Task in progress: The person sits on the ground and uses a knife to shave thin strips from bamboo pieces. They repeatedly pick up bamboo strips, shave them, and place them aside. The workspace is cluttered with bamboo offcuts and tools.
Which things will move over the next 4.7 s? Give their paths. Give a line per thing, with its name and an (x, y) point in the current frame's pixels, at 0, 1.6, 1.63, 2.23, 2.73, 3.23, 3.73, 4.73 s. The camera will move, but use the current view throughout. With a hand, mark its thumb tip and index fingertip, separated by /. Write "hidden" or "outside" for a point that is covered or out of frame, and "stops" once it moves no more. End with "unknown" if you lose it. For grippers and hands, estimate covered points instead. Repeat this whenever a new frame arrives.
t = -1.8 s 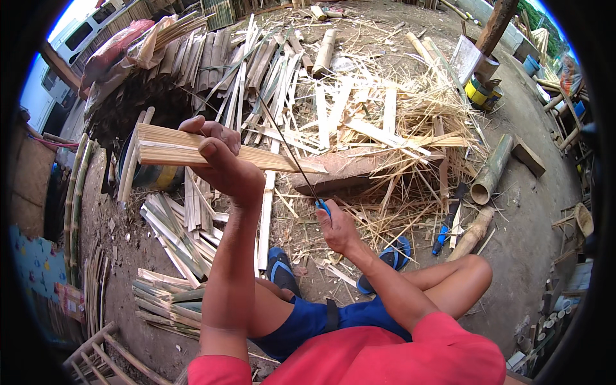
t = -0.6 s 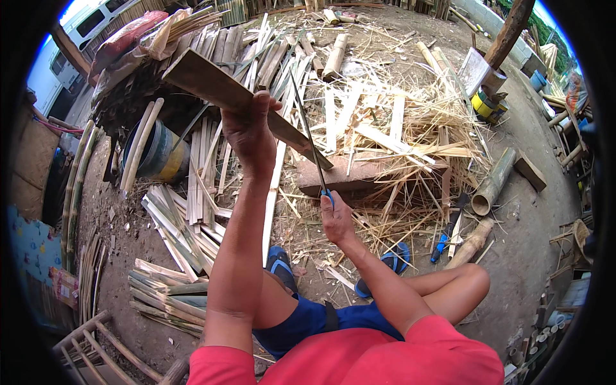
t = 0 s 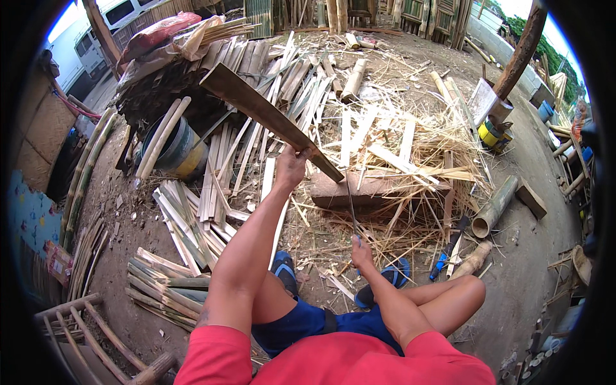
long knife with blue handle: (351, 207) (292, 231) (294, 231) (325, 179) (372, 196) (381, 103) (355, 171) (339, 78)
bamboo slat with dark green back: (279, 125) (193, 231) (193, 231) (193, 231) hidden hidden hidden hidden
wide pale bamboo slat with node: (267, 185) (270, 210) (272, 210) (238, 130) (297, 134) (357, 160) (372, 150) (356, 138)
left hand: (309, 146)/(307, 142) (266, 256)/(261, 253) (267, 255)/(263, 253) (254, 200)/(240, 186) (272, 82)/(261, 67) (303, 104)/(333, 102) (322, 91)/(304, 44) (312, 54)/(291, 16)
right hand: (355, 237)/(355, 249) (304, 245)/(314, 246) (306, 245)/(317, 246) (337, 225)/(342, 231) (371, 248)/(376, 237) (392, 219)/(401, 195) (372, 208)/(381, 198) (371, 162)/(379, 160)

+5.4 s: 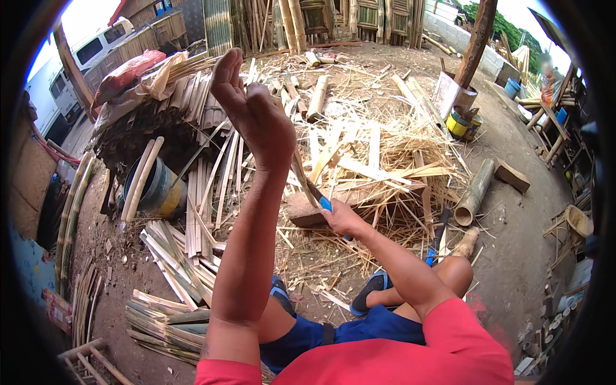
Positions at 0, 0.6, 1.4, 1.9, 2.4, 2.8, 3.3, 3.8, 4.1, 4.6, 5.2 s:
long knife with blue handle: (310, 188) (292, 178) (288, 174) (295, 189) (278, 179) (298, 184) (308, 196) (331, 212) (281, 176) (320, 217) (291, 188)
wide pale bamboo slat with node: (294, 162) (256, 149) (258, 161) (248, 170) (254, 175) (259, 175) (251, 182) (247, 174) (254, 168) (247, 167) (254, 161)
left hand: (252, 90)/(231, 57) (201, 104)/(208, 83) (204, 125)/(218, 118) (187, 135)/(199, 133) (199, 152)/(225, 147) (205, 148)/(229, 147) (192, 159)/(218, 157) (170, 161)/(208, 136) (235, 143)/(217, 137) (223, 136)/(209, 138) (223, 145)/(228, 141)
right hand: (322, 209)/(328, 208) (310, 208)/(317, 202) (315, 224)/(321, 228) (308, 230)/(313, 234) (317, 228)/(322, 233) (321, 231)/(326, 239) (329, 236)/(333, 245) (339, 233)/(341, 247) (312, 231)/(315, 240) (322, 229)/(326, 240) (320, 226)/(325, 235)

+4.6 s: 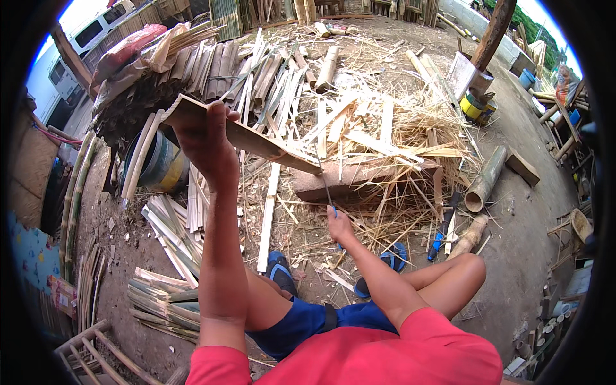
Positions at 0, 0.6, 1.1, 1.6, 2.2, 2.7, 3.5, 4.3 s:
long knife with blue handle: (327, 193) (297, 161) (338, 199) (345, 202) (291, 161) (302, 161) (268, 154) (330, 195)
wide pale bamboo slat with node: (246, 139) (255, 131) (248, 113) (256, 108) (257, 148) (258, 158) (251, 143) (240, 151)
left hand: (219, 103)/(203, 106) (218, 113)/(226, 109) (277, 134)/(263, 123) (279, 130)/(272, 121) (226, 111)/(223, 102) (234, 130)/(228, 123) (202, 111)/(220, 103) (193, 116)/(210, 119)
right hand: (329, 206)/(332, 217) (327, 204)/(332, 213) (349, 222)/(348, 236) (347, 231)/(350, 230) (318, 214)/(323, 213) (310, 193)/(318, 198) (305, 205)/(313, 201) (332, 220)/(337, 227)

